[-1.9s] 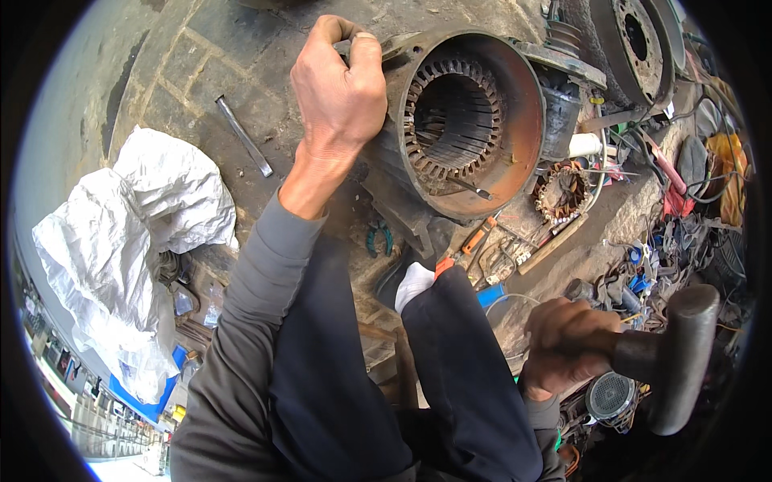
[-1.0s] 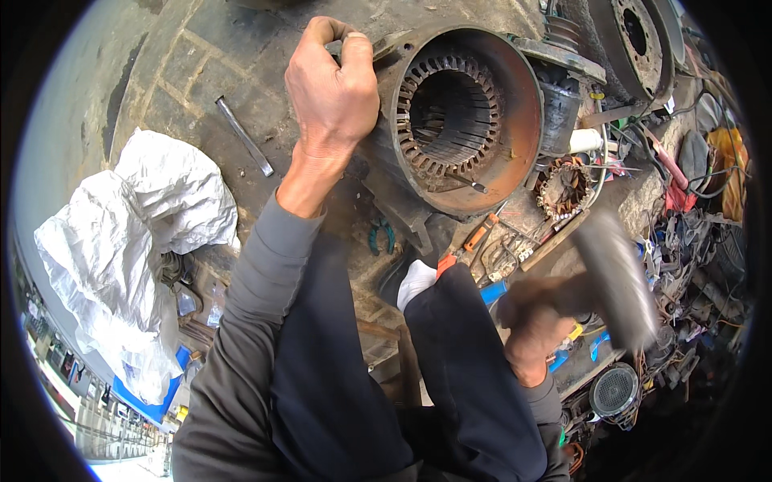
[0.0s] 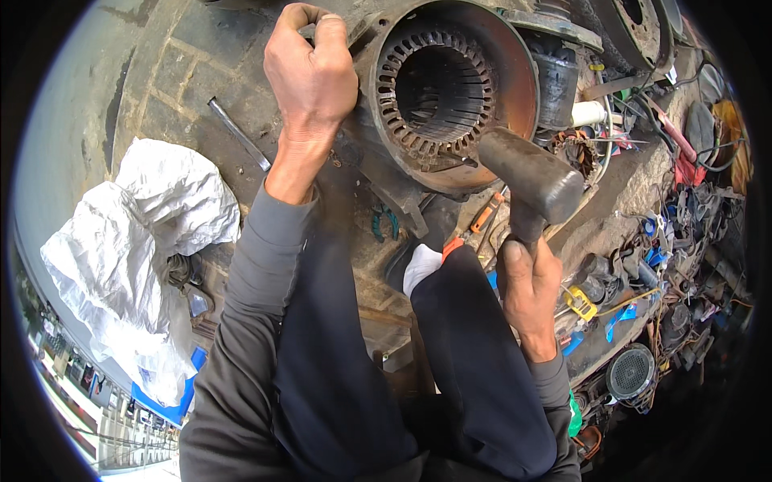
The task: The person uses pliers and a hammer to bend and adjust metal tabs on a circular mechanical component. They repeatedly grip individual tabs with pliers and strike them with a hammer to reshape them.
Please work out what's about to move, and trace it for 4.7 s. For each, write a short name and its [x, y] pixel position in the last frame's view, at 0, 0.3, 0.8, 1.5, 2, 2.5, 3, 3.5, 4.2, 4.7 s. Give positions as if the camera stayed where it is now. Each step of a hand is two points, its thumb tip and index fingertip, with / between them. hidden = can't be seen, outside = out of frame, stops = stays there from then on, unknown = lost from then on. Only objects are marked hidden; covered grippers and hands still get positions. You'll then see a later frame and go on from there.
round motor housing with slotted stator: [446, 96] [410, 89] [383, 101] stops
steel hammer with wooden handle: [527, 211] [558, 206] [485, 166] stops
teal-handled long-nose pliers: [385, 218] [385, 218] [385, 218] [385, 218] [385, 218] [385, 218] [398, 227] [385, 268] [368, 235] [369, 225]
thin metal pin: [461, 158] [422, 149] [381, 168] stops
left hand: [331, 21]/[330, 28] [289, 30]/[295, 37] [261, 54]/[271, 59] [255, 59]/[269, 60] [240, 63]/[262, 59] [243, 55]/[265, 49] [247, 115]/[242, 99] [370, 277]/[364, 256] [345, 249]/[338, 241] [339, 229]/[334, 223]
right hand: [506, 247]/[505, 236] [541, 232]/[518, 250] [471, 182]/[473, 196] [489, 203]/[503, 208] [498, 214]/[513, 210] [402, 225]/[413, 213] [402, 223]/[409, 208] [391, 285]/[392, 293] [361, 278]/[342, 272] [345, 242]/[328, 251]

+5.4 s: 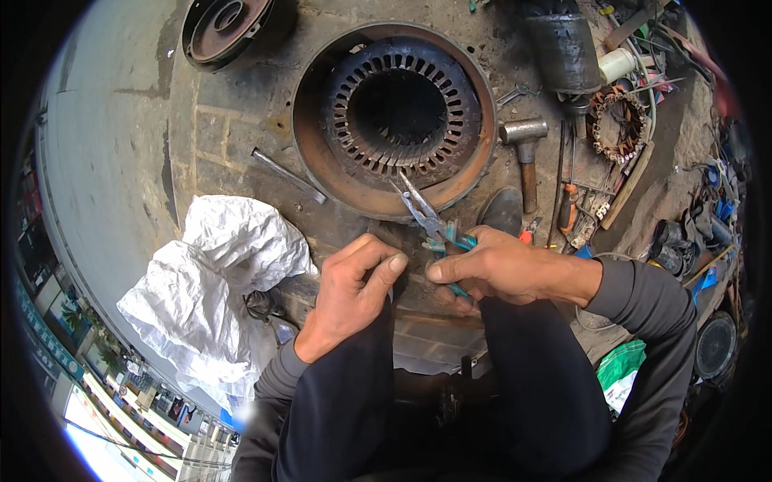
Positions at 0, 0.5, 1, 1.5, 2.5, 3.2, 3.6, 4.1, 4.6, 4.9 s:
teal-handled long-nose pliers: [439, 234] [418, 243] [419, 247] [426, 240] [441, 261] [476, 252] [530, 207] [545, 193] stops
left hand: [401, 256]/[399, 260] [398, 273]/[401, 259] [407, 275]/[409, 261] [452, 273]/[457, 268] [465, 278]/[475, 273] [431, 314]/[433, 273] [402, 275]/[398, 253] [397, 257]/[399, 240] [389, 240]/[388, 220] [394, 220]/[392, 199]
right hand: [429, 271]/[438, 289] [414, 261]/[397, 273] [421, 263]/[410, 281] [424, 269]/[426, 283] [444, 295]/[437, 281] [477, 275]/[480, 259] [526, 218]/[534, 213] [541, 203]/[557, 200] [536, 207]/[555, 199] [535, 208]/[554, 199]

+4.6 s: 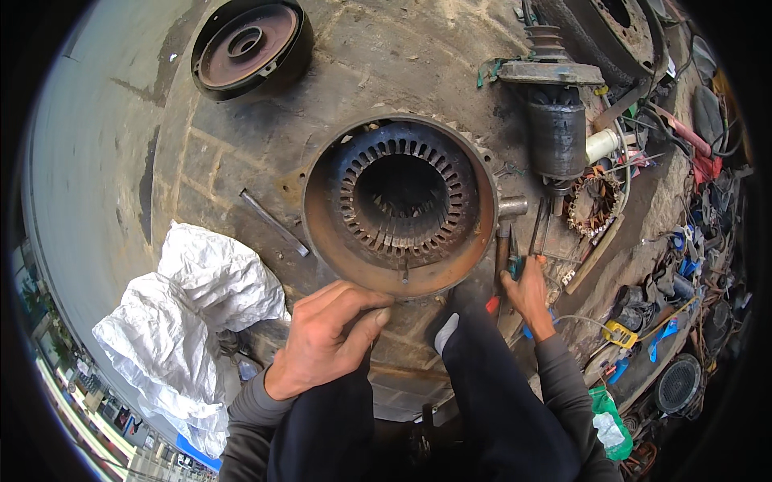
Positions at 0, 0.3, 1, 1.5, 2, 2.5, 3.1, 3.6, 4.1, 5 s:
round motor housing with slotted stator: [401, 205] [401, 205] [401, 205] [401, 205] [401, 205] [401, 205] [401, 205] [401, 205] [401, 205] [447, 188]
steel hammer with wooden handle: [505, 228] [505, 228] [505, 228] [505, 228] [505, 228] [508, 227] [509, 226] [512, 230] [423, 355] [576, 324]
thin metal pin: [407, 265] [407, 267] [414, 267] [410, 267] [408, 267] [415, 264] [423, 263] [417, 282] stops
left hand: [382, 314]/[385, 298] [389, 297]/[390, 280] [390, 284]/[389, 279] [394, 285]/[393, 280] [395, 287]/[393, 279] [393, 286]/[393, 280] [392, 286]/[391, 282] [357, 267]/[350, 253] [276, 170]/[298, 154] [323, 134]/[332, 162]
right hand: [506, 273]/[524, 266] [505, 274]/[523, 266] [506, 275]/[525, 267] [508, 270]/[528, 256] [501, 255]/[520, 243] [500, 246]/[515, 237] [493, 242]/[493, 246] [507, 239]/[505, 250] [471, 368]/[483, 344] [606, 332]/[559, 338]

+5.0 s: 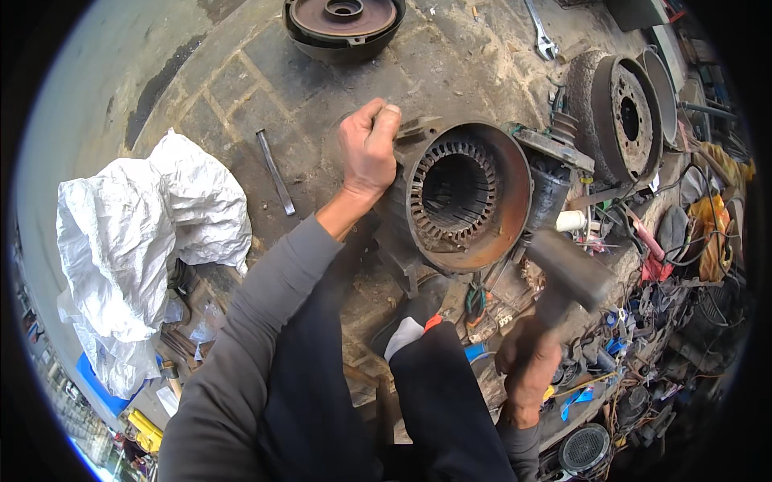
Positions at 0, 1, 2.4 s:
round motor housing with slotted stator: [462, 198] [464, 201] [420, 199]
steel hammer with wooden handle: [557, 293] [559, 343] [472, 287]
left hand: [391, 114]/[382, 139] [389, 115]/[385, 142] [352, 79]/[368, 84]
right hand: [558, 334]/[512, 342] [528, 352]/[493, 348] [475, 295]/[457, 315]

